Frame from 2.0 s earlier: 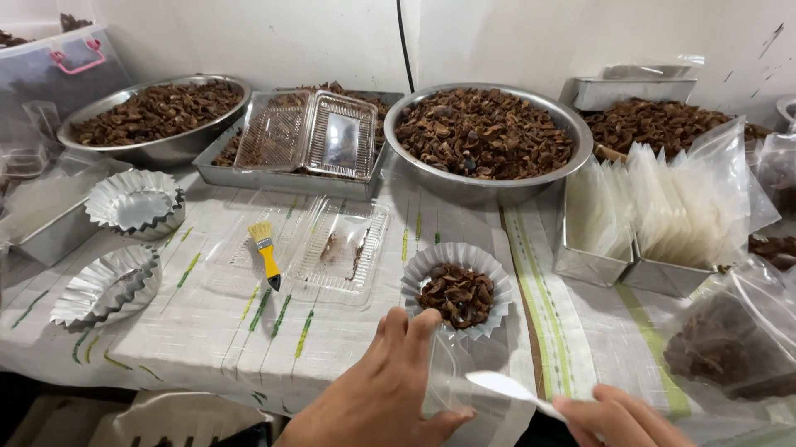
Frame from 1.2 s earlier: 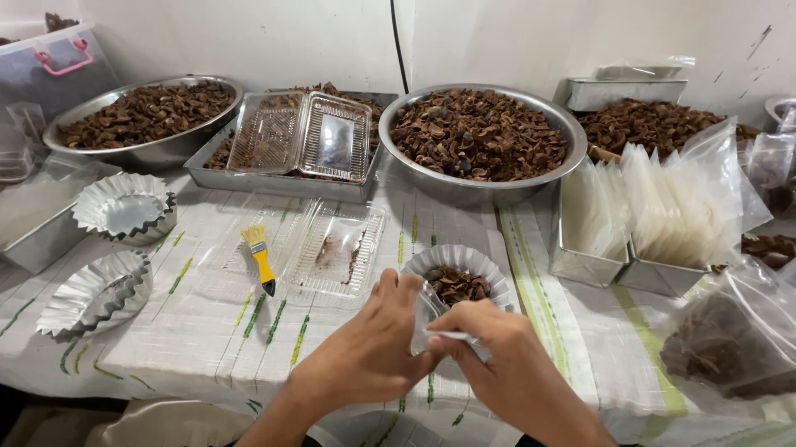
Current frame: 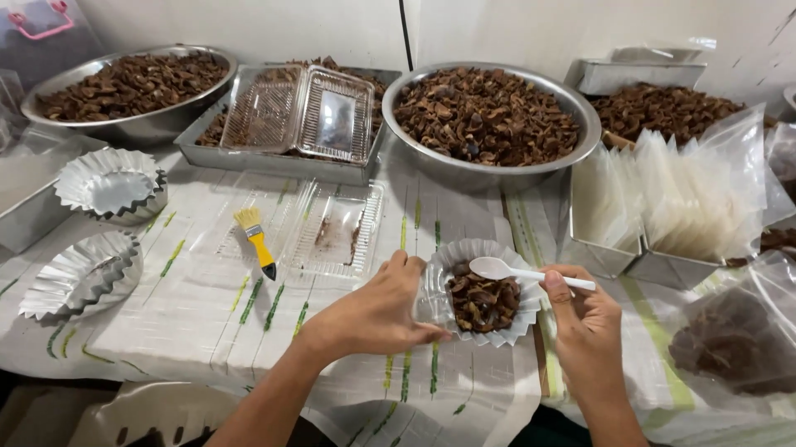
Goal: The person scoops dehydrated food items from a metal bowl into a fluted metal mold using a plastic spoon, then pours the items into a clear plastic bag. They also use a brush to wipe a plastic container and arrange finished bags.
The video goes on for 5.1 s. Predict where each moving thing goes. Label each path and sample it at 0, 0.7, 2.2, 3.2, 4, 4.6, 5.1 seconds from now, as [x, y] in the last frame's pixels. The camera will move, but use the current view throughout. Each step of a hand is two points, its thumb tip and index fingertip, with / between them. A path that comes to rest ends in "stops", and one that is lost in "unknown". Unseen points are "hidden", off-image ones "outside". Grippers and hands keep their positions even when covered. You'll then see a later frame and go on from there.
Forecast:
white plastic spoon: [529, 274] [559, 292] [529, 279] [531, 291] [471, 252] [451, 258] [521, 256]
small clear plastic bag: [429, 296] [433, 299] [434, 295] [435, 260] [450, 265] [443, 258] [435, 274]
fluted metal mold with dried pieces: [481, 293] [486, 291] [483, 286] [488, 279] stops
left hand: [451, 347]/[426, 297] [459, 342]/[430, 276] [459, 337]/[428, 283] [454, 295]/[429, 255] [474, 298]/[463, 283] [467, 285]/[440, 290] [448, 314]/[428, 271]
right hand: [551, 275]/[534, 281] [580, 295]/[567, 288] [580, 306]/[534, 279] [529, 299]/[518, 285] [494, 257]/[500, 290] [487, 267]/[471, 284] [580, 286]/[532, 249]

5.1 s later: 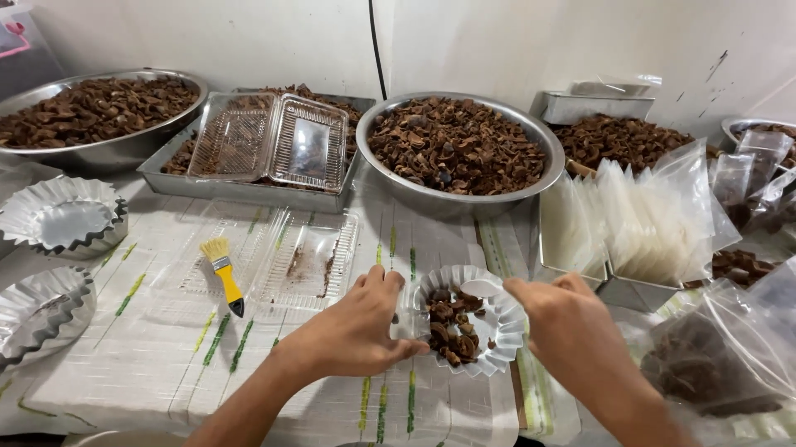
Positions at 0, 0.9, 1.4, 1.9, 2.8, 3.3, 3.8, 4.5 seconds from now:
white plastic spoon: [495, 289] [469, 317] [472, 315] [500, 302] [482, 278] [484, 321] [481, 330] [500, 315]
small clear plastic bag: [409, 310] [419, 298] [417, 288] [408, 302] [397, 316] [417, 318] [421, 315] [401, 307]
left hand: [423, 353]/[402, 307] [432, 337]/[410, 296] [438, 327]/[409, 267] [431, 335]/[394, 302] [424, 358]/[393, 323] [435, 354]/[402, 330] [446, 349]/[408, 332] [427, 339]/[390, 313]
right hand: [553, 320]/[505, 282] [487, 327]/[468, 313] [490, 324]/[465, 314] [518, 312]/[495, 298] [533, 280]/[496, 276] [501, 327]/[483, 322] [498, 332]/[476, 332] [521, 326]/[488, 315]

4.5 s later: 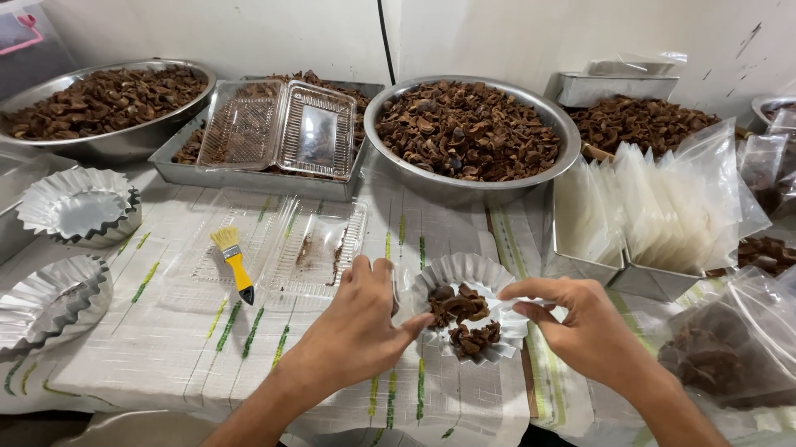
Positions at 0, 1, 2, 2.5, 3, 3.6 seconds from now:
white plastic spoon: [510, 302] [468, 274] [472, 264] [480, 227] [506, 275] [526, 275]
small clear plastic bag: [409, 293] [435, 290] [423, 286] [409, 257] [443, 234] [472, 246]
left hand: [435, 325]/[398, 300] [463, 322]/[431, 334] [455, 313]/[417, 269] [450, 282]/[430, 260] [465, 253]/[446, 234] [434, 282]/[434, 286]
right hand: [531, 312]/[498, 301] [506, 277]/[491, 301] [527, 278]/[493, 270] [523, 259]/[509, 256] [478, 291]/[477, 296] [501, 284]/[490, 279]

